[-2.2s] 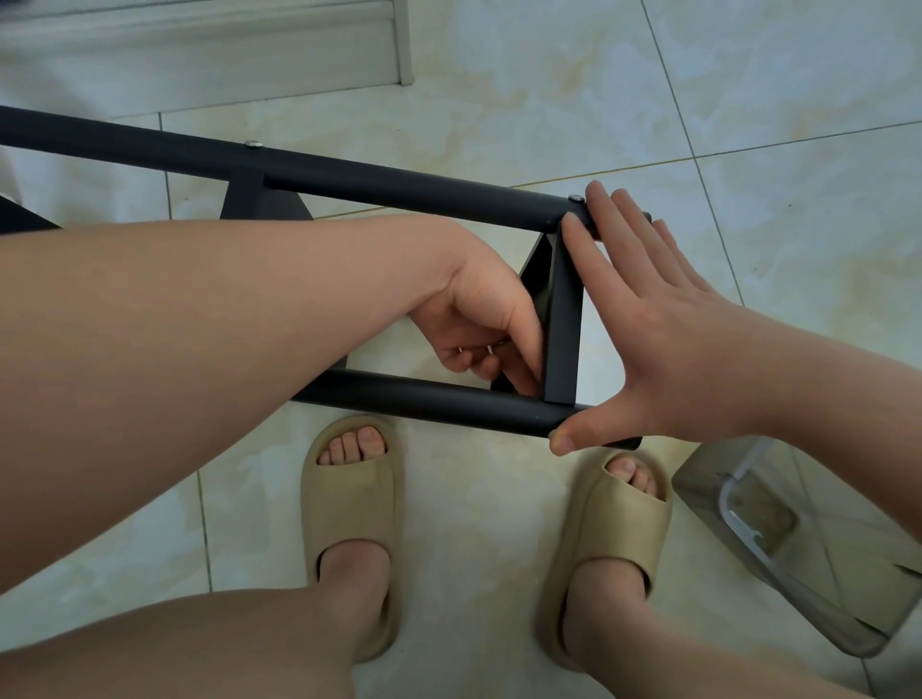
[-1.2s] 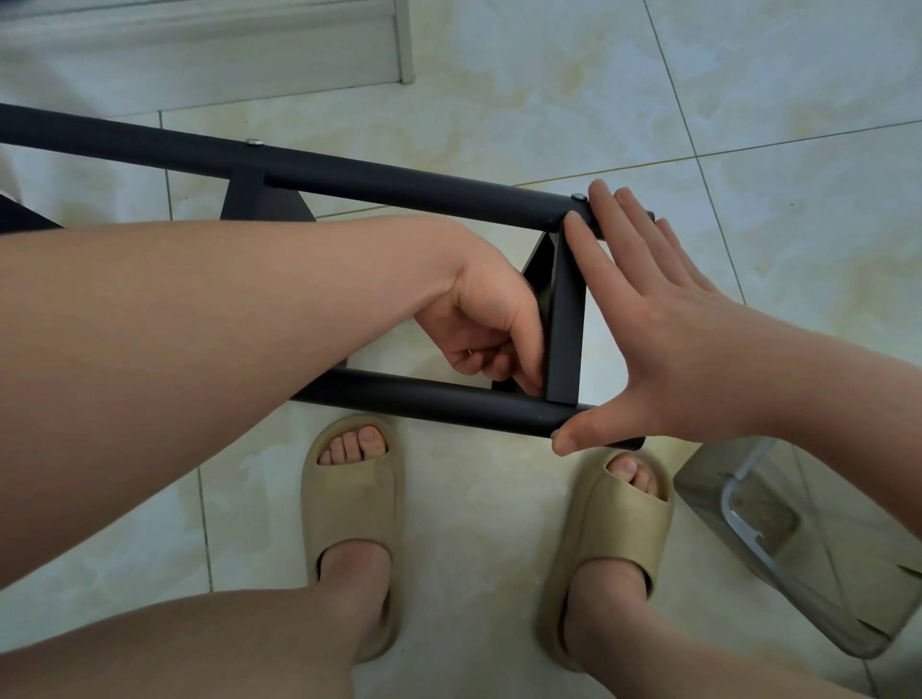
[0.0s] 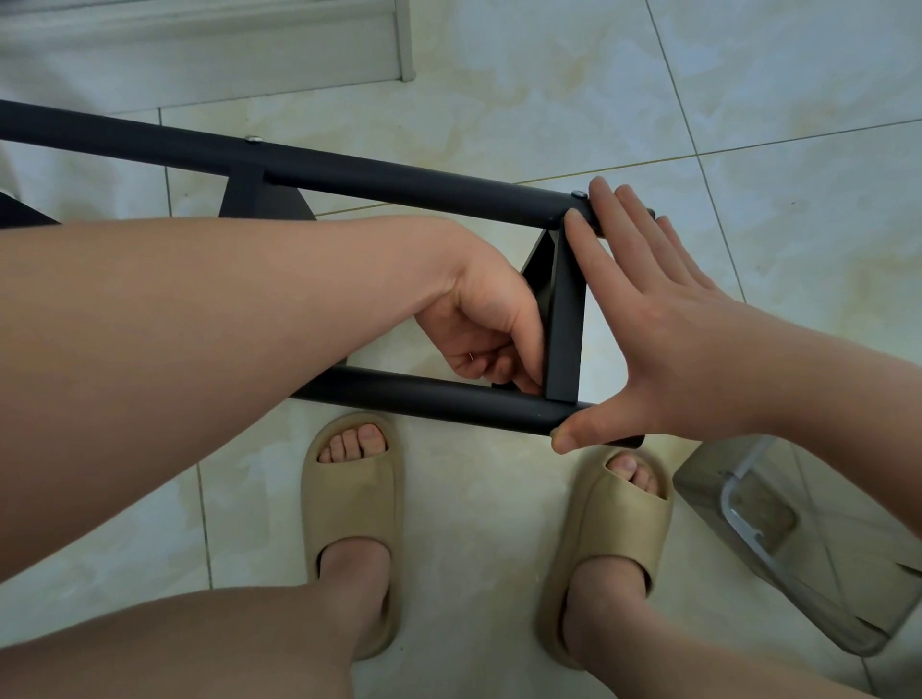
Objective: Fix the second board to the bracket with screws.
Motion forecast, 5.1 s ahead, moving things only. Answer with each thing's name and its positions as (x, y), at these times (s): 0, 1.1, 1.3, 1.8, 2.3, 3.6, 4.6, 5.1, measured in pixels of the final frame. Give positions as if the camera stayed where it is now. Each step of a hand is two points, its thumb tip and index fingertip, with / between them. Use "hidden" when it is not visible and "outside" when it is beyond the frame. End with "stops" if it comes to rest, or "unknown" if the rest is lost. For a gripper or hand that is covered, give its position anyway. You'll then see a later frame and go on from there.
black metal shelf rack: (274, 212) (274, 213) (274, 213) (273, 209) (266, 233) (284, 222) stops
small silver wrench: hidden hidden hidden hidden (826, 605) (735, 518) outside hidden
translucent gray plastic container: (807, 533) (807, 533) (807, 533) (807, 533) (807, 533) (859, 537) (803, 596) (803, 596)
left hand: (525, 388)/(540, 390) (534, 391)/(541, 393) (528, 386)/(544, 391) (539, 371)/(555, 370) (544, 237)/(523, 243) (757, 461)/(725, 447) (788, 372)/(764, 379) unknown
right hand: (544, 454)/(565, 206) (544, 452)/(566, 202) (545, 454)/(566, 204) (563, 428)/(566, 186) (631, 340)/(637, 219) (758, 545)/(752, 517) outside unknown

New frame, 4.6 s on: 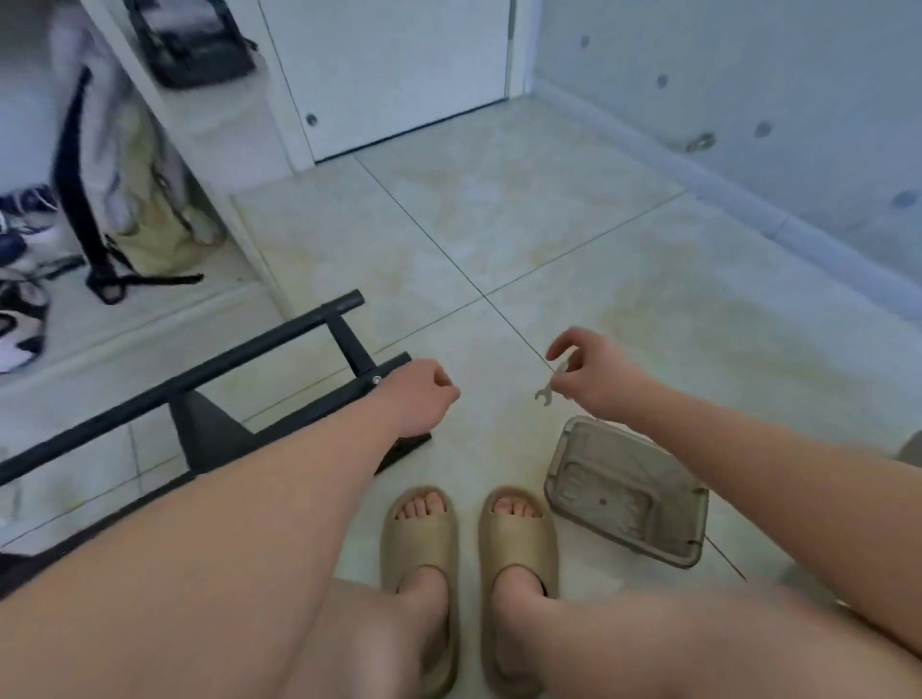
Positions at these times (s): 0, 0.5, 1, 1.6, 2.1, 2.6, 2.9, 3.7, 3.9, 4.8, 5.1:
black metal shelf rack: (202, 440) (202, 440) (202, 440) (202, 440) (108, 495) (125, 499) (124, 527) (124, 665) outside (145, 690) (161, 658)
small silver wrench: (553, 382) (416, 352) (259, 403) (290, 395) (292, 419) (314, 422) (316, 489) (291, 688) outside outside outside
left hand: (455, 390)/(450, 398) (266, 397)/(275, 408) (243, 408)/(259, 394) (290, 392)/(289, 403) (268, 422)/(277, 438) (290, 424)/(303, 433) (286, 493)/(303, 507) (251, 688)/(273, 694) outside outside outside
right hand: (556, 379)/(549, 365) (441, 357)/(412, 310) (306, 368)/(316, 368) (312, 395)/(341, 405) (372, 391)/(370, 364) (395, 402)/(376, 369) (407, 485)/(402, 438) outside/(413, 681) outside outside/(444, 624) outside/(447, 605)

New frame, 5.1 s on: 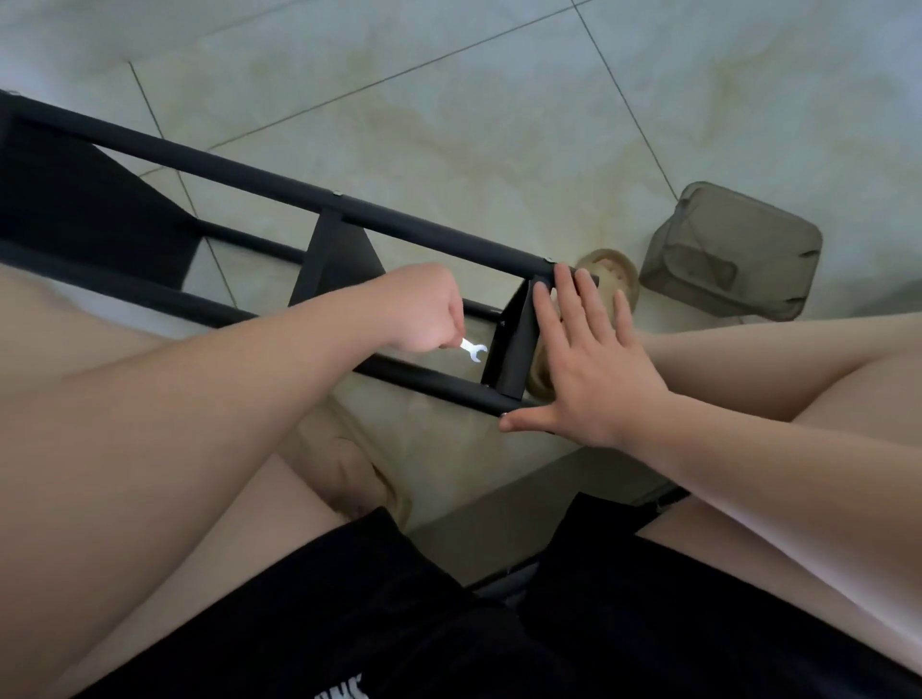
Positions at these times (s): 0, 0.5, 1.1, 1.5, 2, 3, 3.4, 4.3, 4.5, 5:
black metal shelf rack: (295, 259) (313, 257) stops
small silver wrench: (468, 347) (502, 335) (508, 330) (510, 334) (510, 341) (509, 337) (506, 343) (497, 363) (498, 367) (505, 347)
left hand: (442, 338)/(446, 340) (497, 325)/(503, 325) (516, 309)/(513, 313) (516, 313)/(518, 323) (516, 323)/(517, 331) (509, 319)/(512, 330) (501, 322)/(501, 337) (481, 357)/(477, 365) (482, 364)/(479, 372) (505, 327)/(508, 337)

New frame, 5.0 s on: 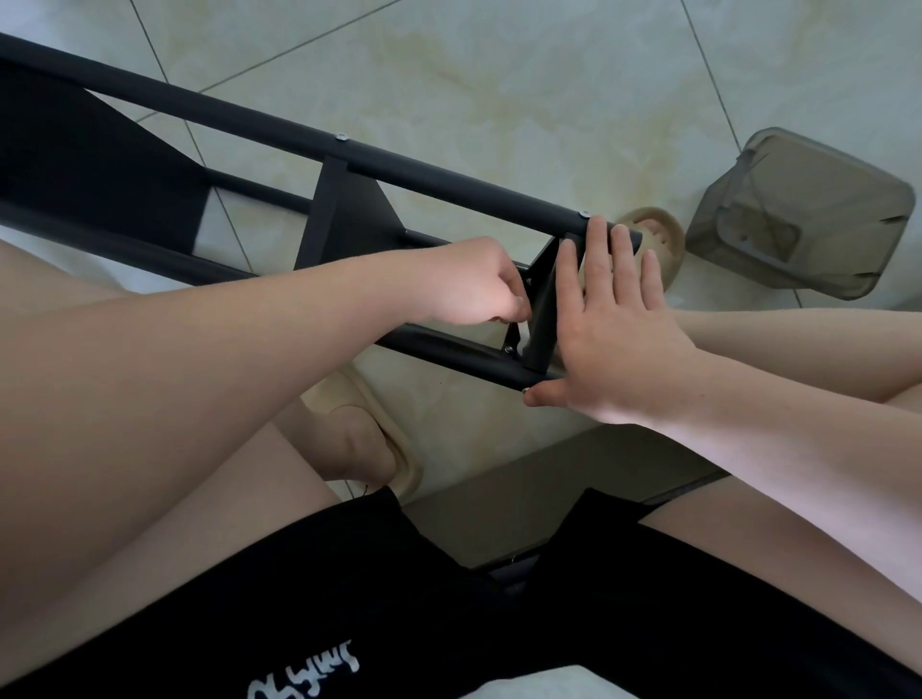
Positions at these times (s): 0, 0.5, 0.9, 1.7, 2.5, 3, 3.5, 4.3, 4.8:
small silver wrench: (523, 330) (528, 308) (533, 310) (531, 317) (520, 328) (515, 338) (516, 330) (529, 309) (533, 315)
left hand: (524, 308)/(527, 319) (534, 282)/(529, 284) (535, 290)/(537, 294) (528, 296)/(530, 305) (501, 314)/(511, 326) (497, 334)/(503, 336) (495, 312)/(504, 324) (532, 283)/(532, 285) (535, 295)/(536, 301)

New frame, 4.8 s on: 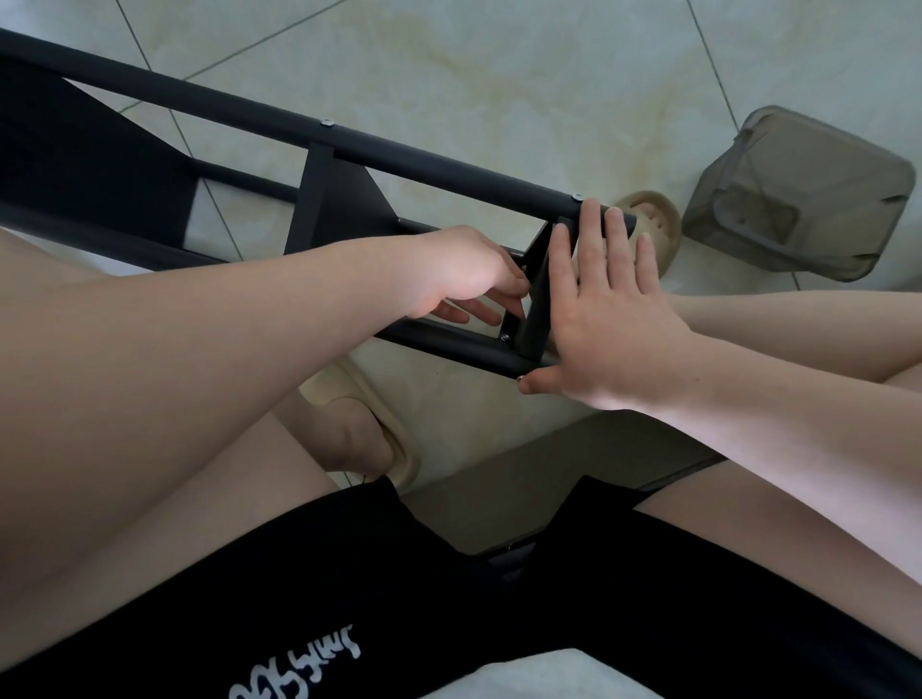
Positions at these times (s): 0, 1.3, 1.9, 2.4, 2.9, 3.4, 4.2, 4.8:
small silver wrench: (526, 303) (520, 308) (512, 316) (508, 327) (501, 314) (524, 307) (528, 293) (527, 300)
left hand: (528, 282)/(529, 288) (515, 285)/(517, 294) (493, 301)/(499, 317) (491, 321)/(497, 328) (478, 302)/(488, 316) (529, 284)/(524, 286) (531, 270)/(533, 279) (532, 275)/(533, 287)

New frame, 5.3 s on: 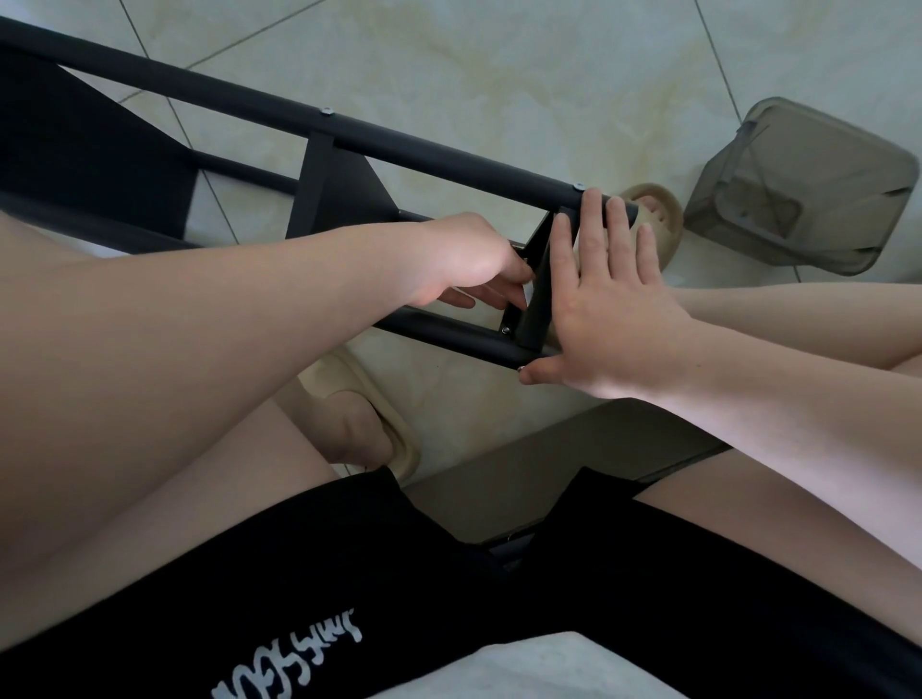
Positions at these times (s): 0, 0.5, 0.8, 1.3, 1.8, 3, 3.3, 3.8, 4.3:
small silver wrench: (527, 291) (525, 294) (519, 296) (514, 304) (510, 318) (525, 286) stops
left hand: (530, 269)/(531, 281) (523, 267)/(524, 286) (511, 274)/(515, 291) (500, 291)/(501, 310) (490, 315)/(497, 317) (523, 262)/(531, 268) (529, 261)/(536, 268) (531, 257)/(534, 268) (528, 269)/(526, 284)

